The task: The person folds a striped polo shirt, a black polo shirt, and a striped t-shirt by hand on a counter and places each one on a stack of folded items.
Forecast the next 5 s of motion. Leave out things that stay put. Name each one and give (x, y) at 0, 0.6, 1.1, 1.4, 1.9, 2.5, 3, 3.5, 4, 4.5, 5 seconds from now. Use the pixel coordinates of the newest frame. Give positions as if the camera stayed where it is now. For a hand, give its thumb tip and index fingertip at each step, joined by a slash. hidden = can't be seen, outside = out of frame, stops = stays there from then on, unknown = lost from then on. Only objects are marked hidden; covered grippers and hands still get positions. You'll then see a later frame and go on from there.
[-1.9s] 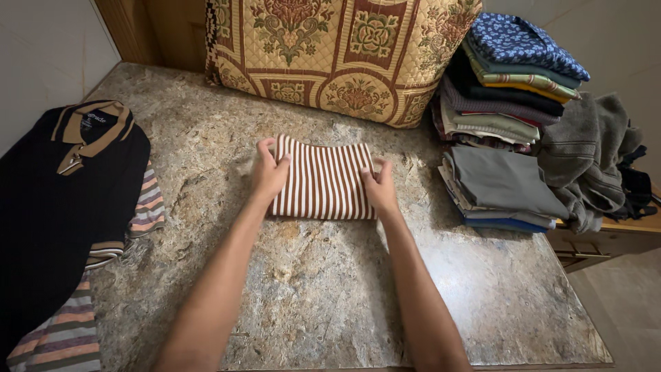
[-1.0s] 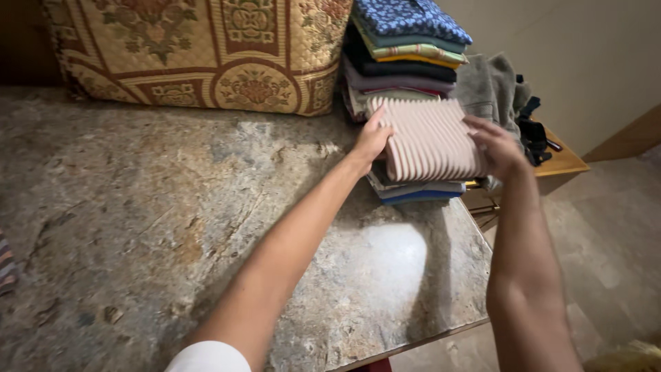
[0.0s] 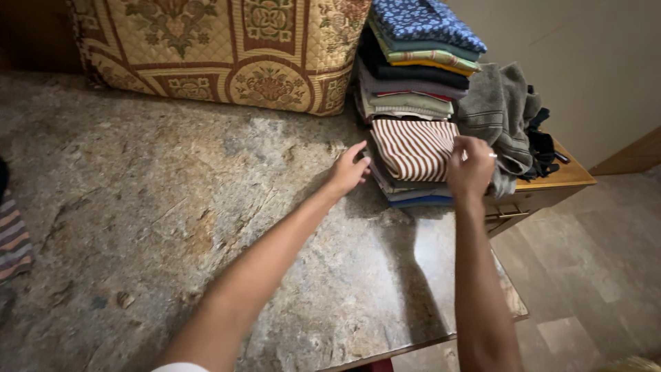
black polo shirt with tan collar: (3, 178) (3, 178) outside outside outside (157, 243) (194, 239) (220, 238) (216, 250) (222, 237) (205, 254)
left hand: (368, 161)/(366, 142) (81, 202)/(74, 185) outside outside outside outside (22, 222)/(17, 198) (160, 197)/(165, 189) (187, 166)/(184, 164) (196, 136)/(203, 138) (177, 128)/(191, 122)
right hand: (458, 146)/(458, 139) (202, 207)/(194, 203) (54, 244)/(52, 249) (35, 240)/(33, 252) (63, 196)/(50, 203) (274, 134)/(269, 136) (298, 174)/(319, 169) (353, 150)/(342, 150) (316, 180)/(326, 180) (324, 167)/(323, 152) (299, 196)/(295, 189)

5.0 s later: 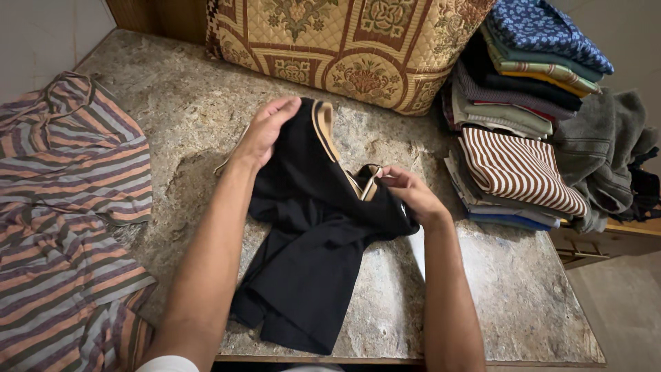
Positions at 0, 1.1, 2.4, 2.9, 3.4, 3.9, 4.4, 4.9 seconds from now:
left hand: (294, 100)/(303, 96) (308, 123)/(311, 129) (299, 147)/(296, 135) (246, 100)/(243, 100) (240, 93)/(240, 90) (237, 102)/(232, 103) (232, 98)/(228, 97) (227, 100)/(225, 101)
right hand: (384, 187)/(381, 179) (379, 161)/(378, 164) (369, 180)/(381, 169) (403, 197)/(405, 193) (413, 155)/(413, 154) (421, 165)/(430, 160) (444, 147)/(438, 151) (412, 178)/(410, 169)

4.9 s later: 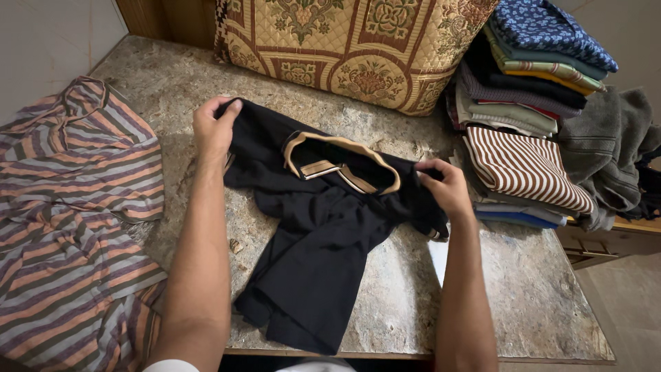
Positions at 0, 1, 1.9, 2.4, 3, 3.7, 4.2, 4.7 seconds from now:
black polo shirt with tan collar: (325, 217) (329, 194) (321, 208) (321, 195) (324, 190) (326, 190) (323, 186) (326, 179)
left hand: (239, 103)/(236, 104) (208, 60)/(220, 65) (273, 161)/(271, 132) (244, 124)/(229, 122) (224, 131)/(218, 137) (215, 136)/(218, 139) (204, 123)/(210, 121) (206, 124)/(218, 123)
right hand: (419, 178)/(416, 169) (503, 136)/(495, 135) (402, 181)/(406, 162) (413, 168)/(426, 179) (431, 174)/(427, 178) (429, 183)/(437, 182) (443, 170)/(438, 173) (450, 170)/(442, 176)

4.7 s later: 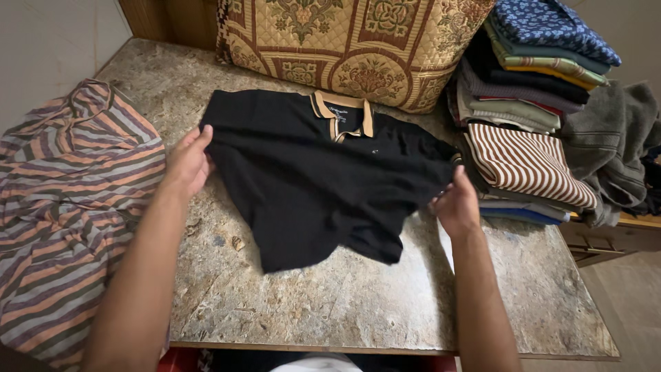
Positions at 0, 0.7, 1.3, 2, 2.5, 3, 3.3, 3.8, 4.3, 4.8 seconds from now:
black polo shirt with tan collar: (328, 178) (327, 188) (323, 228) (315, 218) (317, 222) (317, 220) (312, 221) (310, 222) (320, 218) (319, 216)
left hand: (208, 126)/(220, 124) (211, 139)/(221, 143) (250, 175)/(237, 171) (320, 135)/(307, 120) (332, 148)/(306, 115) (338, 121)/(323, 112) (368, 130)/(370, 112) (358, 122)/(363, 119) (360, 139)/(348, 135) (335, 129)/(332, 123)
right hand: (451, 166)/(444, 173) (469, 188)/(464, 189) (426, 215)/(435, 210) (338, 123)/(349, 120) (369, 143)/(388, 130) (386, 144)/(392, 128) (375, 150)/(392, 132) (381, 146)/(403, 133) (373, 142)/(385, 129) (373, 146)/(383, 131)

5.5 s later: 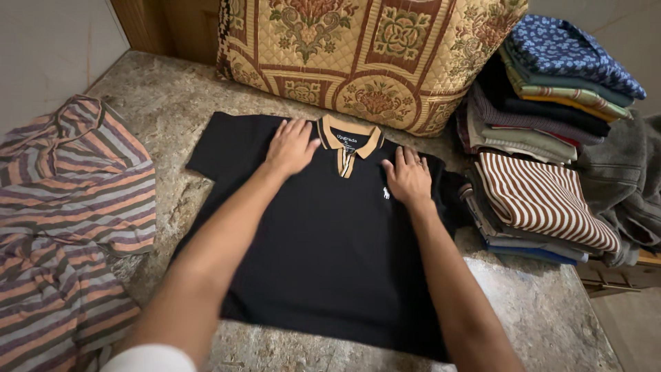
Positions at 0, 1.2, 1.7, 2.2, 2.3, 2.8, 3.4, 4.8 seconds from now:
black polo shirt with tan collar: (325, 227) (330, 202) (336, 204) (338, 188) (340, 190) (339, 191) (335, 211) (332, 202)
left hand: (318, 138)/(307, 120) (212, 211)/(195, 184) (211, 252)/(206, 237) (232, 210)/(215, 186) (237, 233)/(227, 206) (223, 224)/(225, 213) (214, 229)/(218, 227) (209, 191)/(204, 196)
right hand: (383, 163)/(400, 147) (458, 265)/(464, 256) (461, 278)/(463, 273) (462, 245)/(475, 232) (445, 264)/(462, 239) (442, 255)/(442, 244) (465, 280)/(458, 271) (453, 252)/(466, 242)

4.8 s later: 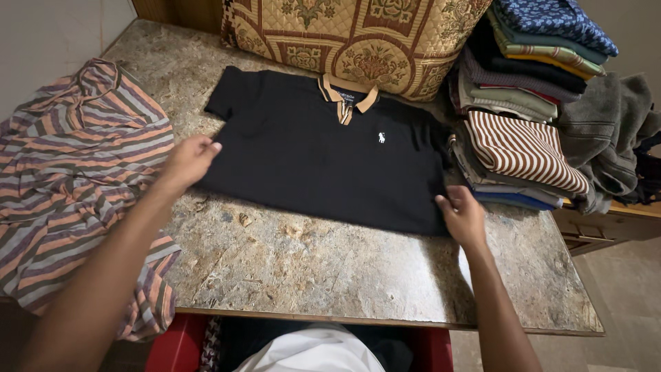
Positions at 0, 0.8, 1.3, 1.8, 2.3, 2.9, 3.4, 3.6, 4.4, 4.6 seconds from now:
left hand: (220, 145)/(215, 151) (241, 145)/(219, 135) (227, 97)/(234, 87) (239, 118)/(242, 111) (285, 145)/(277, 127) (285, 147)/(275, 124) (221, 108)/(203, 97) (217, 101)/(200, 91) (204, 92)/(197, 72) (201, 91)/(195, 70)
right hand: (438, 198)/(449, 190) (430, 188)/(447, 178) (445, 150)/(445, 137) (427, 163)/(436, 152) (328, 136)/(331, 124) (289, 114)/(293, 108) (250, 130)/(265, 103) (249, 130)/(266, 103) (241, 115)/(240, 100) (244, 113)/(233, 91)

